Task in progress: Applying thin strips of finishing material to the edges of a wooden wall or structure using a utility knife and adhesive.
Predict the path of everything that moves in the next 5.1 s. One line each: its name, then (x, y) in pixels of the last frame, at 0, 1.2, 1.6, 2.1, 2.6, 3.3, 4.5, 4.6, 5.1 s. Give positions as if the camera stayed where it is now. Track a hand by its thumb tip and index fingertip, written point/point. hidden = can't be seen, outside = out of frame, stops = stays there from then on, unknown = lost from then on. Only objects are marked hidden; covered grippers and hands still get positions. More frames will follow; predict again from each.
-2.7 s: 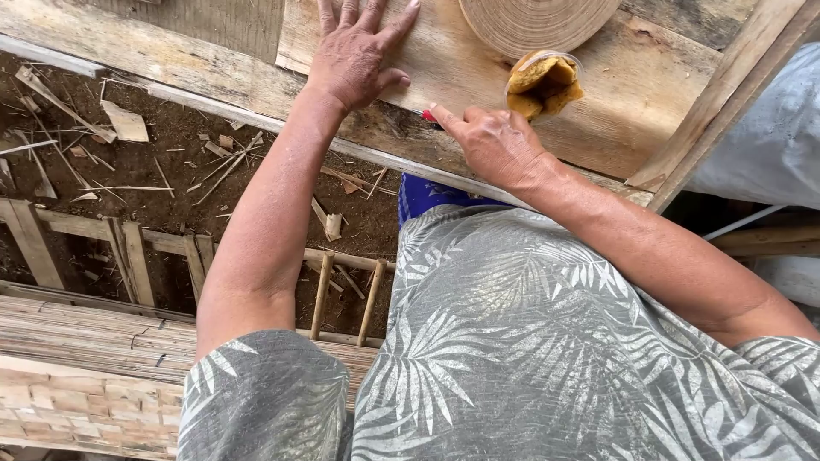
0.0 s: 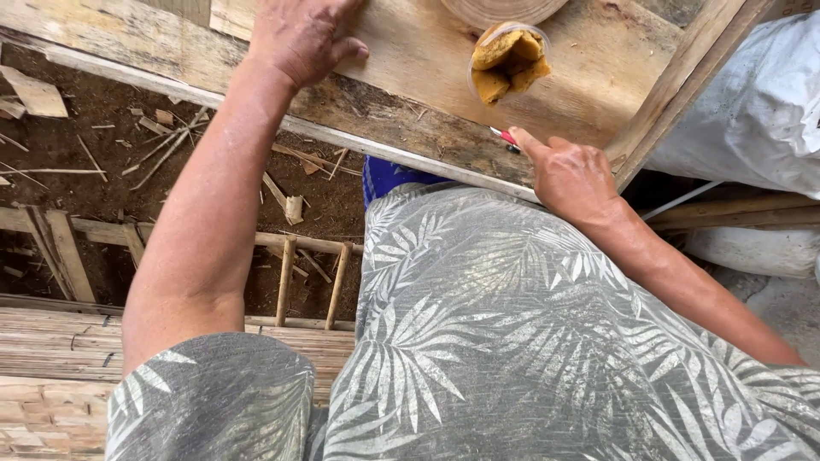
red utility knife: (509, 138) (535, 156) (537, 157) (507, 136) (489, 126) (488, 126) (497, 134) (500, 135) (563, 157)
thin wood sliver: hidden (451, 126) (390, 125) (303, 125) stops
left hand: (364, 54)/outside (459, 138)/(450, 122) (377, 150)/(385, 138) (443, 94)/(436, 17) (445, 95)/(442, 12) (441, 96)/(442, 16) (439, 97)/(436, 15) stops
right hand: (550, 161)/(514, 127) (534, 164)/(539, 159) (535, 165)/(540, 160) (519, 154)/(511, 123) (519, 132)/(488, 112) (522, 138)/(490, 117) (545, 159)/(504, 126) (547, 159)/(507, 128) (570, 173)/(560, 147)

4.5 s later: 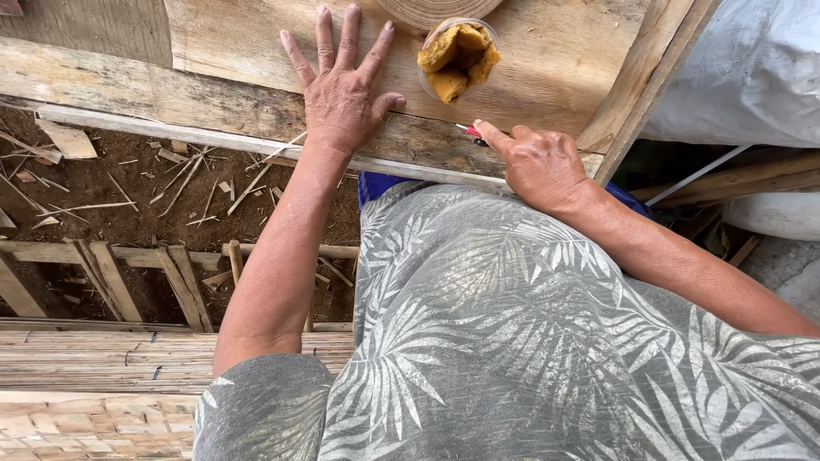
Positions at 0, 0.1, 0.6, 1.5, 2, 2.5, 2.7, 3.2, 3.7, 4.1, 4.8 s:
red utility knife: (474, 132) (477, 133) (543, 148) (555, 128) (518, 147) (514, 140) (511, 139) (538, 130) (622, 99) (635, 84) (637, 81)
wide pale wood veneer sheet: (404, 54) (404, 54) (404, 54) (404, 54) (404, 54) (404, 54) (404, 54) (404, 54) (404, 54) (428, 24) (433, 25)
left hand: (409, 103)/(392, 25) (407, 103)/(391, 26) (409, 100)/(391, 28) (460, 140)/(461, 131) (461, 140)/(458, 128) (459, 137)/(457, 127) (459, 135)/(455, 128) (464, 139)/(460, 130) (276, 20)/(208, 4) outside outside
right hand: (526, 152)/(480, 123) (528, 151)/(483, 125) (552, 163)/(539, 138) (542, 142)/(552, 136) (527, 160)/(523, 141) (520, 151)/(512, 133) (522, 151)/(511, 133) (534, 145)/(535, 133) (608, 113)/(624, 100) (619, 94)/(643, 71) (616, 89)/(623, 90)

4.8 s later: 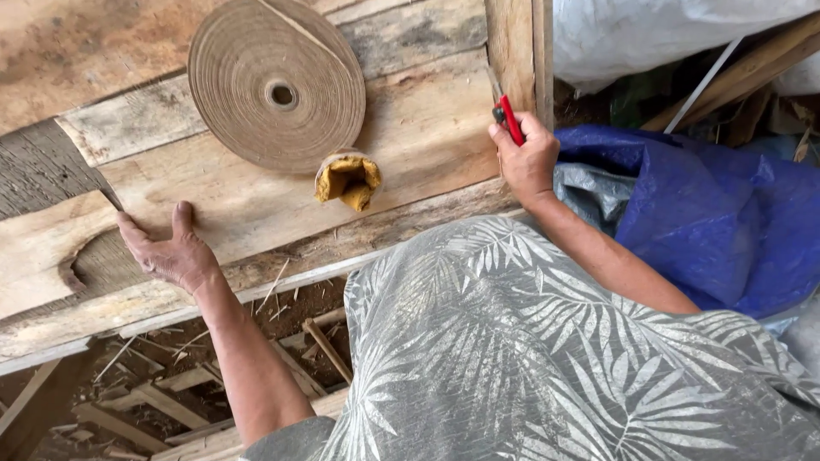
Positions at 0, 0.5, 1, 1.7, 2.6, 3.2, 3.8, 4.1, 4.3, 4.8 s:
red utility knife: (506, 113) (506, 109) (514, 105) (512, 111) (395, 82) (373, 79) (391, 65) (394, 67) (395, 65) (448, 37)
large roll of brown tape: (278, 90) (278, 90) (278, 90) (278, 90) (280, 92) (278, 107) (158, 177) (167, 185) (153, 155) (153, 155)
wide pale wood veneer sheet: (305, 182) (308, 179) (307, 180) (311, 180) (358, 129) stops
left hand: (186, 199)/(116, 217) (184, 197)/(118, 215) (185, 197)/(120, 216) (189, 204)/(120, 213) (221, 95)/(187, 91) (188, 120)/(191, 123) (80, 204)/(97, 210) (107, 198)/(96, 205) (115, 127)/(77, 121) (379, 22)/outside
right hand: (492, 128)/(499, 124) (490, 121)/(501, 127) (493, 121)/(500, 123) (489, 125)/(502, 126) (390, 100)/(389, 85) (365, 97)/(362, 87) (375, 80)/(376, 72) (378, 79)/(381, 72) (379, 81)/(382, 73) (418, 56)/(421, 52)

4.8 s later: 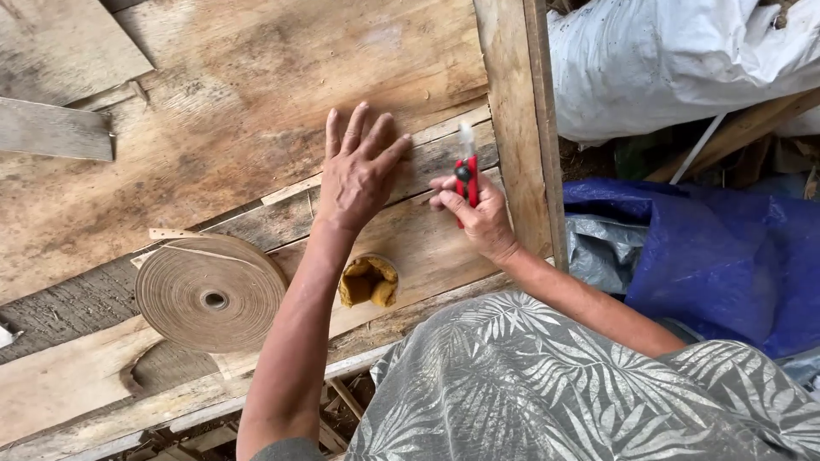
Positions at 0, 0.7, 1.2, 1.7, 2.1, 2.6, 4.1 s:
red utility knife: (468, 174) (518, 137) (501, 170) (505, 169) (509, 169) (520, 179) (514, 203)
left hand: (406, 161)/(408, 139) (437, 179)/(434, 141) (437, 180)/(436, 141) (444, 178)/(444, 141) (446, 180)/(447, 141) (447, 175)/(444, 137) (465, 185)/(448, 134)
right hand: (442, 190)/(444, 186) (509, 156)/(514, 141) (515, 185)/(510, 168) (518, 185)/(517, 171) (522, 183)/(519, 167) (529, 197)/(525, 166) (499, 210)/(512, 211)

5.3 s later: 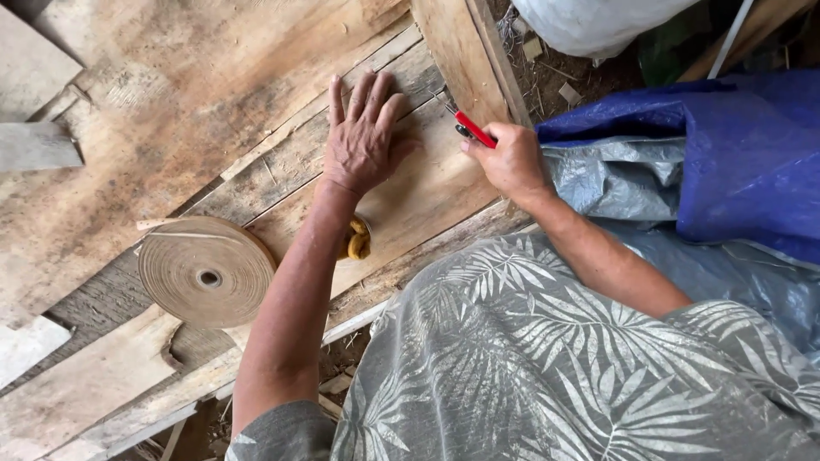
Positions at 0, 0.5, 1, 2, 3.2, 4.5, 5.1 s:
red utility knife: (470, 127) (472, 127) (473, 124) (498, 149) (480, 149) (480, 151) (505, 165)
left hand: (418, 143)/(402, 100) (420, 138)/(403, 94) (462, 160)/(413, 101) (464, 154)/(425, 110) (466, 153)/(428, 108) (466, 155)/(433, 110) (464, 156)/(437, 110)
right hand: (463, 148)/(483, 158) (466, 144)/(482, 152) (459, 146)/(476, 146) (507, 175)/(506, 134) (499, 183)/(488, 138) (494, 177)/(486, 133) (511, 189)/(511, 149)

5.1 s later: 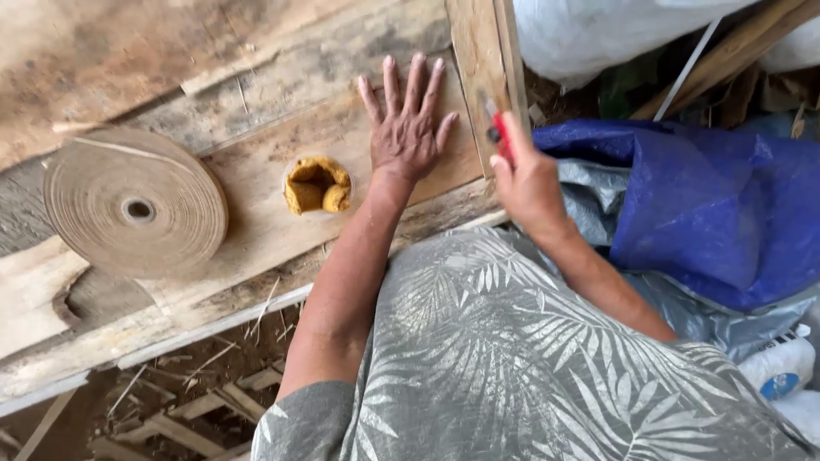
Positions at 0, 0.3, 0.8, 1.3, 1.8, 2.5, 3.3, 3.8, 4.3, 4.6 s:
red utility knife: (500, 132) (549, 99) (531, 105) (507, 168) (503, 175) (496, 177) (502, 177) stops
left hand: (461, 117)/(441, 65) (458, 113)/(438, 63) (456, 114)/(423, 65) (457, 116)/(426, 65) (457, 116)/(426, 64) (461, 118)/(428, 64) (464, 123)/(434, 67) stops
right hand: (502, 158)/(509, 117) (529, 122)/(537, 124) (510, 135)/(532, 122) (513, 185)/(514, 155) (510, 197)/(512, 166) (515, 210)/(507, 172) (516, 199)/(507, 164) (518, 209)/(505, 171) stops

